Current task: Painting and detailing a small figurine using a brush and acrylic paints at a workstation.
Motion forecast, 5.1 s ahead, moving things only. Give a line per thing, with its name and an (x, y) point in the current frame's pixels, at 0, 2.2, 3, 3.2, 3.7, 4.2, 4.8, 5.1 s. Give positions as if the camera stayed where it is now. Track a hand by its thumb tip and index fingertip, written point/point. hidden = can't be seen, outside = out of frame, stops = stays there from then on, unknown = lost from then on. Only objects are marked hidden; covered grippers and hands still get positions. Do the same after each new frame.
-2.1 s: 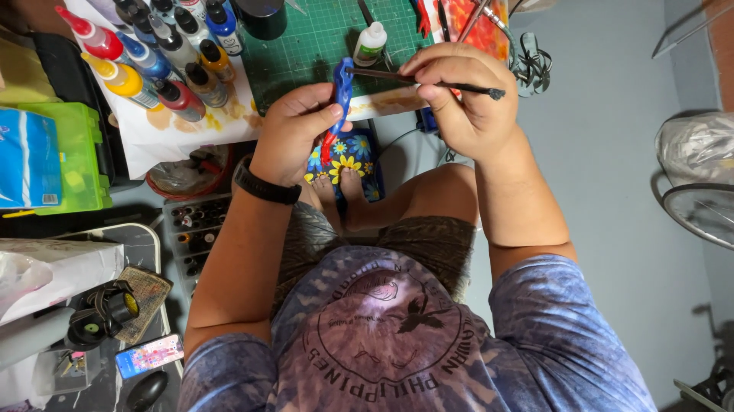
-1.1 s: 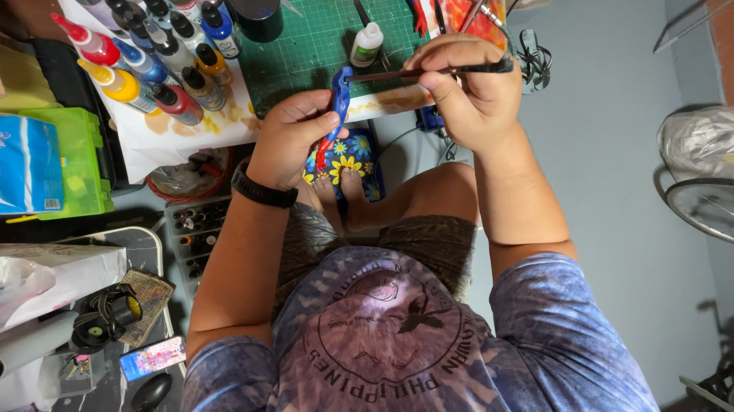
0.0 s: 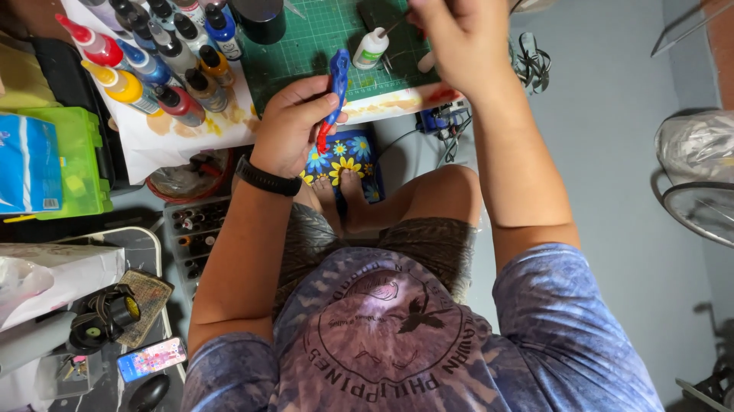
long thin paintbrush: (404, 16) (417, 6) (434, 17) (437, 16) (438, 22) (435, 25) stops
left hand: (330, 99)/(334, 83) (329, 100)/(333, 83) (341, 102)/(350, 85) stops
right hand: outside outside outside outside (470, 1)/outside (464, 5)/(453, 6) (465, 8)/(453, 8) (461, 12)/(448, 11)

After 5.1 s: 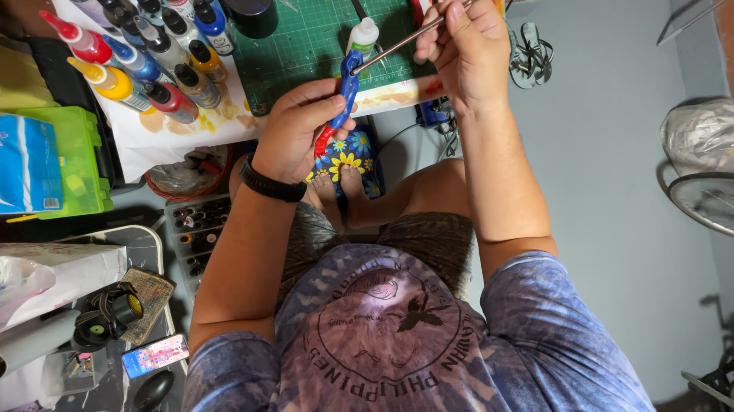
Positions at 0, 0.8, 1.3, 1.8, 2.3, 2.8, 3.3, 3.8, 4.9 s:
long thin paintbrush: (430, 26) (431, 28) (439, 29) (439, 33) (440, 45) stops
left hand: (337, 103)/(348, 85) (341, 107)/(351, 88) (341, 108)/(351, 90) (340, 111)/(351, 90) (345, 116)/(344, 93) (347, 115)/(345, 92) (348, 118)/(346, 95) stops
right hand: (456, 8)/(443, 7) (455, 12)/(444, 15) (464, 15)/(451, 18) (465, 20)/(456, 22) (478, 26)/(467, 23) (472, 30)/(465, 26) (469, 32)/(466, 26) (470, 33)/(466, 29) (469, 31)/(461, 32)

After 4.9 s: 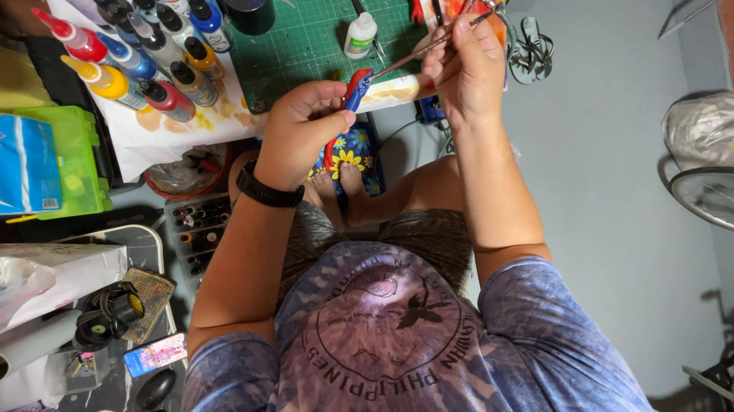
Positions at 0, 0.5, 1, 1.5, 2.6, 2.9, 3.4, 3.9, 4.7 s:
blue and red figurine arm: (347, 111) (347, 112) (347, 112) (346, 111) (344, 108) (344, 108) (344, 109) (345, 110) (318, 102)
long thin paintbrush: (439, 41) (440, 42) (440, 41) (438, 44) (454, 50) (449, 52) (447, 47) (441, 50) (393, 4)
left hand: (348, 119)/(348, 95) (348, 120)/(347, 95) (348, 120)/(347, 95) (347, 120)/(345, 95) (344, 115)/(343, 93) (345, 116)/(345, 94) (344, 117)/(344, 94) (345, 118)/(344, 96) (316, 101)/(320, 82)
right hand: (466, 26)/(459, 27) (468, 22)/(457, 24) (469, 17)/(456, 26) (462, 24)/(451, 32) (478, 39)/(476, 39) (473, 39)/(470, 41) (478, 32)/(470, 35) (474, 33)/(464, 35) outside

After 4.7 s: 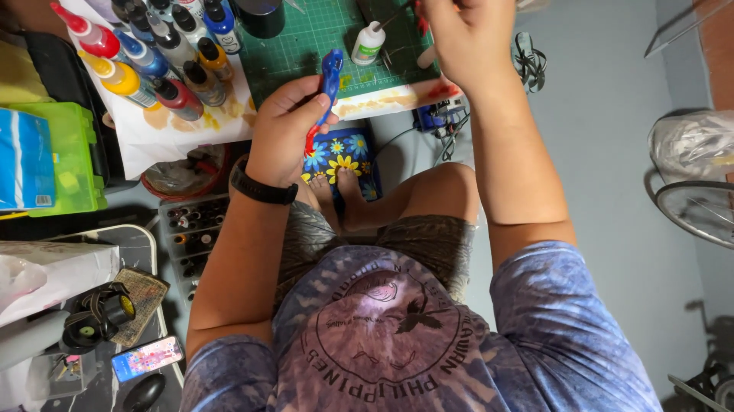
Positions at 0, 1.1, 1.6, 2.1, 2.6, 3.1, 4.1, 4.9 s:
blue and red figurine arm: (326, 103) (324, 103) (325, 101) (327, 102) (353, 100) (357, 102) (355, 102) (369, 128)
long thin paintbrush: (404, 8) (399, 9) (420, 25) (441, 41) (460, 56) (452, 60) (450, 61) hidden
left hand: (323, 102)/(328, 84) (321, 104)/(327, 84) (321, 102)/(328, 83) (323, 104)/(329, 83) (351, 112)/(354, 82) (355, 111)/(361, 84) (353, 109)/(360, 84) (360, 129)/(377, 123)

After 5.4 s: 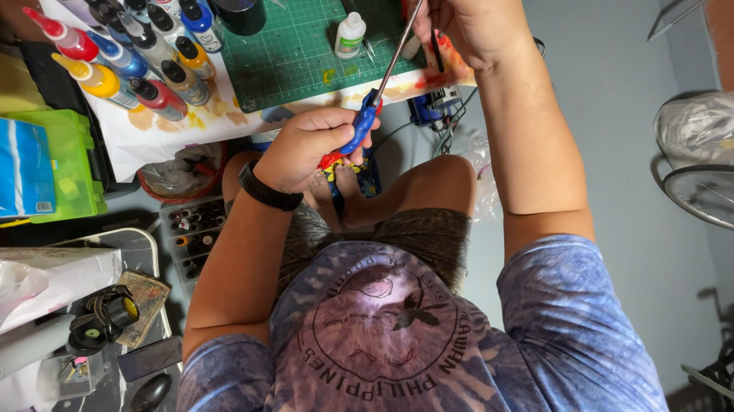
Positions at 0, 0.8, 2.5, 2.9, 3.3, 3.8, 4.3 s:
long thin paintbrush: hidden (409, 24) hidden (426, 29) (424, 33) (419, 32) (428, 31)
left hand: (351, 132)/(368, 124) (351, 132)/(369, 124) (346, 129)/(361, 121) (346, 125)/(358, 113) (347, 125)/(360, 115) stops

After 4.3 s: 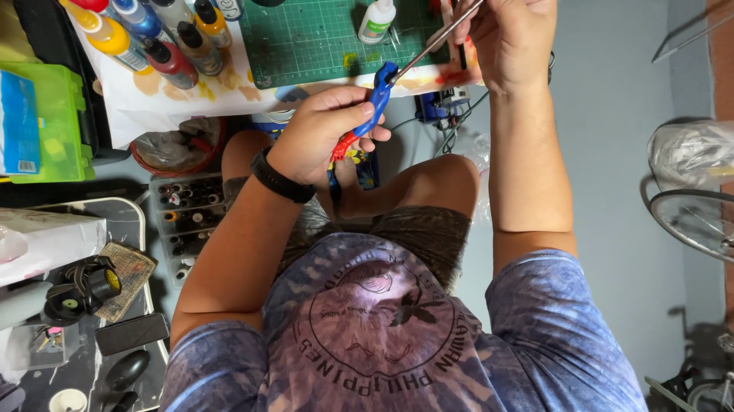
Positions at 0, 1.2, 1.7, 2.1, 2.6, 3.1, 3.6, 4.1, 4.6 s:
blue and red figurine arm: (373, 112) (370, 112) (366, 109) (367, 109) (366, 105) (360, 101) (329, 28) (326, 29) (322, 24)
long thin paintbrush: (464, 16) (474, 13) (477, 74) (470, 76) (495, 90) (492, 101) (518, 91) (572, 98) outside
left hand: (367, 110)/(381, 104) (361, 106)/(378, 104) (356, 102)/(376, 95) (357, 103)/(376, 95) (363, 107)/(369, 88) (362, 98)/(361, 76) (329, 47)/(321, 22) (322, 51)/(320, 27) (316, 52)/(315, 25)
right hand: outside/(477, 1) outside (501, 83)/(507, 67) (500, 83)/(503, 71) (524, 99)/(525, 89) (516, 107)/(514, 100) (530, 114)/(528, 98) (574, 101)/(574, 92) (519, 17)/outside

